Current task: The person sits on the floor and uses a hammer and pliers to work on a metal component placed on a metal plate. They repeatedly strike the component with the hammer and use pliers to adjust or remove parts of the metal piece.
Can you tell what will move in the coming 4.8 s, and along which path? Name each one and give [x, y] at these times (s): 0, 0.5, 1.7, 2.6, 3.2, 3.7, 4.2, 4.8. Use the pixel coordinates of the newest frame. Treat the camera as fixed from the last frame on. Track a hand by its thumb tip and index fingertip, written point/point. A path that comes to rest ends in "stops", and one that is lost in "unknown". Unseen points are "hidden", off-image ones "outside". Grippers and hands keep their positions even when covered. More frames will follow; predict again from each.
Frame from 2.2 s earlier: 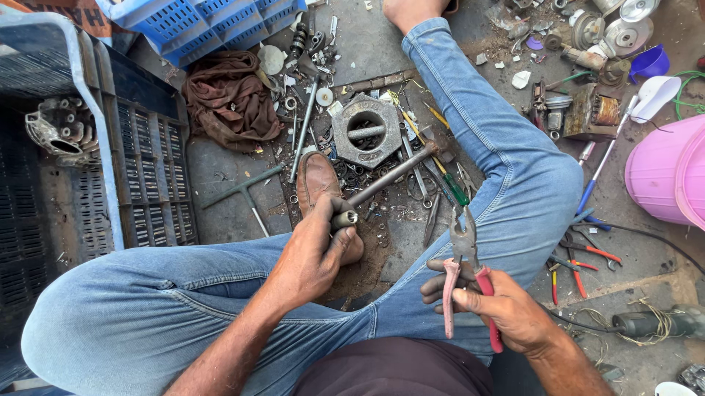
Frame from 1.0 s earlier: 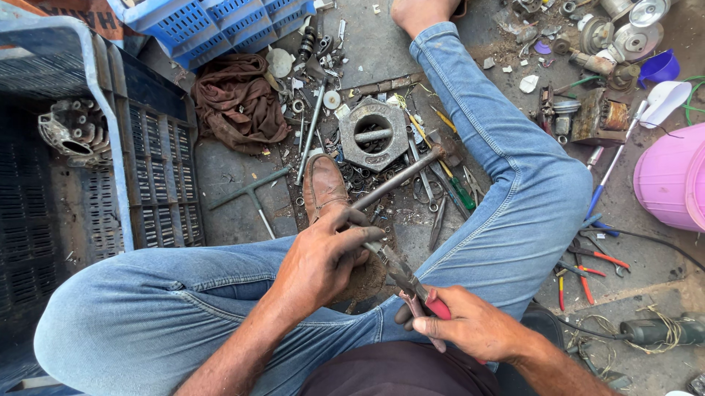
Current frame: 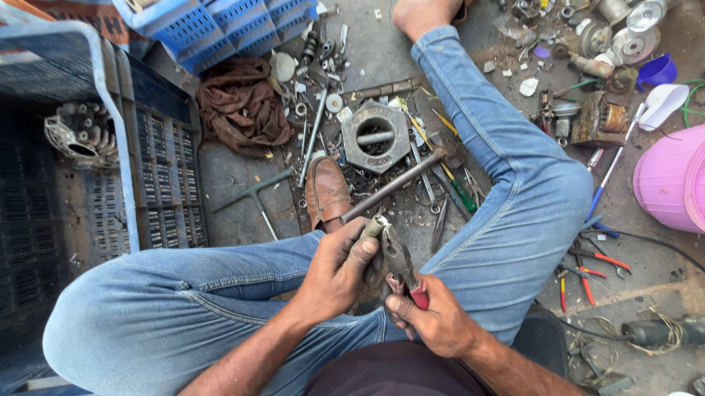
small cylindrical metal component: [373, 229] [357, 218] [390, 241] [388, 248] [385, 248] [379, 225] [365, 215] [364, 225]
red-handled combination pliers: [402, 275] [430, 250] [443, 225] [443, 239] [437, 235] [431, 201] [423, 177] [433, 183]
left hand: [378, 238]/[382, 251] [356, 232]/[358, 216] [380, 256]/[375, 232] [377, 254]/[385, 236] [378, 252]/[391, 230] [372, 240]/[380, 227] [357, 225]/[370, 201] [363, 237]/[375, 218]
right hand: [388, 300]/[393, 302] [410, 275]/[404, 260] [409, 246]/[404, 231] [411, 251]/[410, 240] [409, 252]/[397, 243] [409, 208]/[403, 202] [412, 199]/[424, 188] [421, 191]/[438, 172]

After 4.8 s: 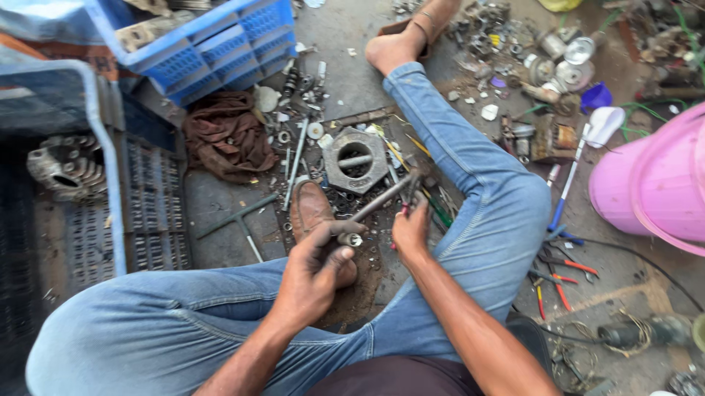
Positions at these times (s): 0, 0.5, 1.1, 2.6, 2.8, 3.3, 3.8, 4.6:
small cylindrical metal component: [349, 239] [357, 244] [338, 236] [276, 177] [286, 148] [279, 167] [277, 174] [286, 189]
needle-nose pliers: hidden hidden hidden [345, 229] [350, 243] [341, 207] [338, 210] [332, 224]
left hand: [349, 250]/[360, 232] [354, 255]/[359, 237] [338, 247]/[339, 226] [289, 185]/[296, 175] [284, 161]/[300, 146] [277, 183]/[293, 163] [275, 192]/[288, 163] [278, 209]/[294, 178]
right hand: [400, 209]/[413, 191] [363, 254]/[367, 230] [427, 186]/[438, 185] [334, 234]/[325, 220] [338, 270]/[332, 220] [348, 232]/[330, 191] [347, 235]/[327, 192] [338, 246]/[321, 247]

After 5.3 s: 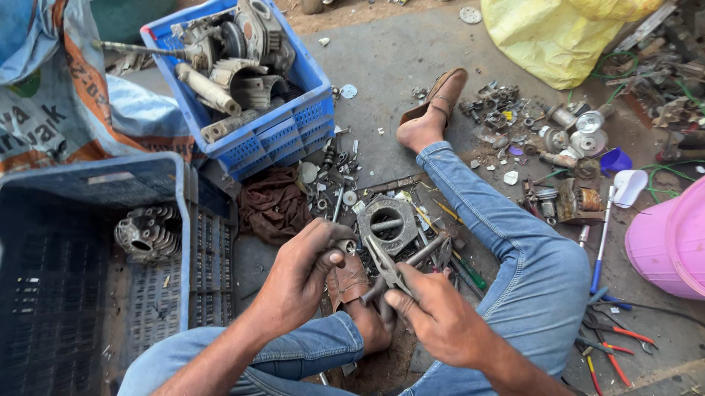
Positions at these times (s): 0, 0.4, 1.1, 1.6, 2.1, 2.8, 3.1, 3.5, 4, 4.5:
small cylindrical metal component: [345, 245] [344, 248] [344, 256] [346, 261] [345, 269] [358, 258] [350, 254] [348, 257] [352, 270] [347, 269]
needle-nose pliers: [392, 275] [391, 274] [390, 281] [390, 283] [385, 289] [452, 211] [399, 276] [397, 276] [394, 284] [387, 282]
left hand: [336, 252]/[350, 236] [340, 255]/[352, 237] [323, 271]/[347, 241] [336, 280]/[333, 258] [346, 287]/[343, 264] [358, 275]/[346, 259] [353, 259]/[354, 242] [353, 266]/[355, 243] [361, 291]/[351, 266] [350, 288]/[340, 262]
right hand: [390, 293]/[387, 285] [397, 297]/[393, 267] [399, 307]/[384, 284] [395, 305]/[389, 288] [393, 312]/[381, 300] [441, 217]/[432, 209] [397, 298]/[387, 270] [405, 300]/[391, 263] [403, 309]/[397, 291] [404, 308]/[383, 285]

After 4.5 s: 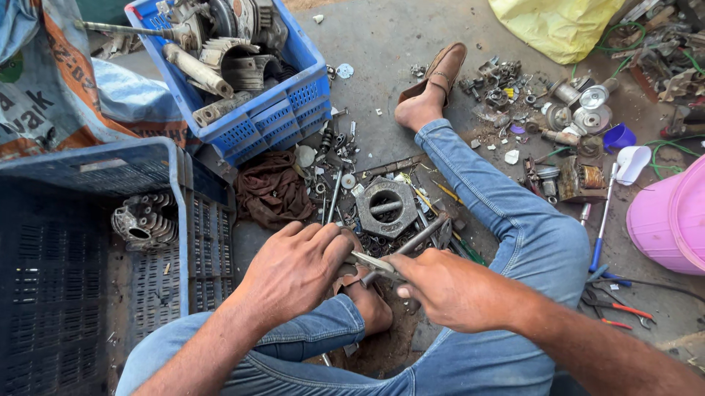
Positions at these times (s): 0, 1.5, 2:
small cylindrical metal component: [347, 256] [358, 253] [360, 246]
needle-nose pliers: [388, 268] [411, 277] [412, 258]
left hand: [350, 275]/[340, 249] [356, 269]/[373, 244] [347, 248]/[367, 222]
right hand: [405, 295]/[384, 272] [404, 302]/[386, 283] [405, 281]/[391, 272]

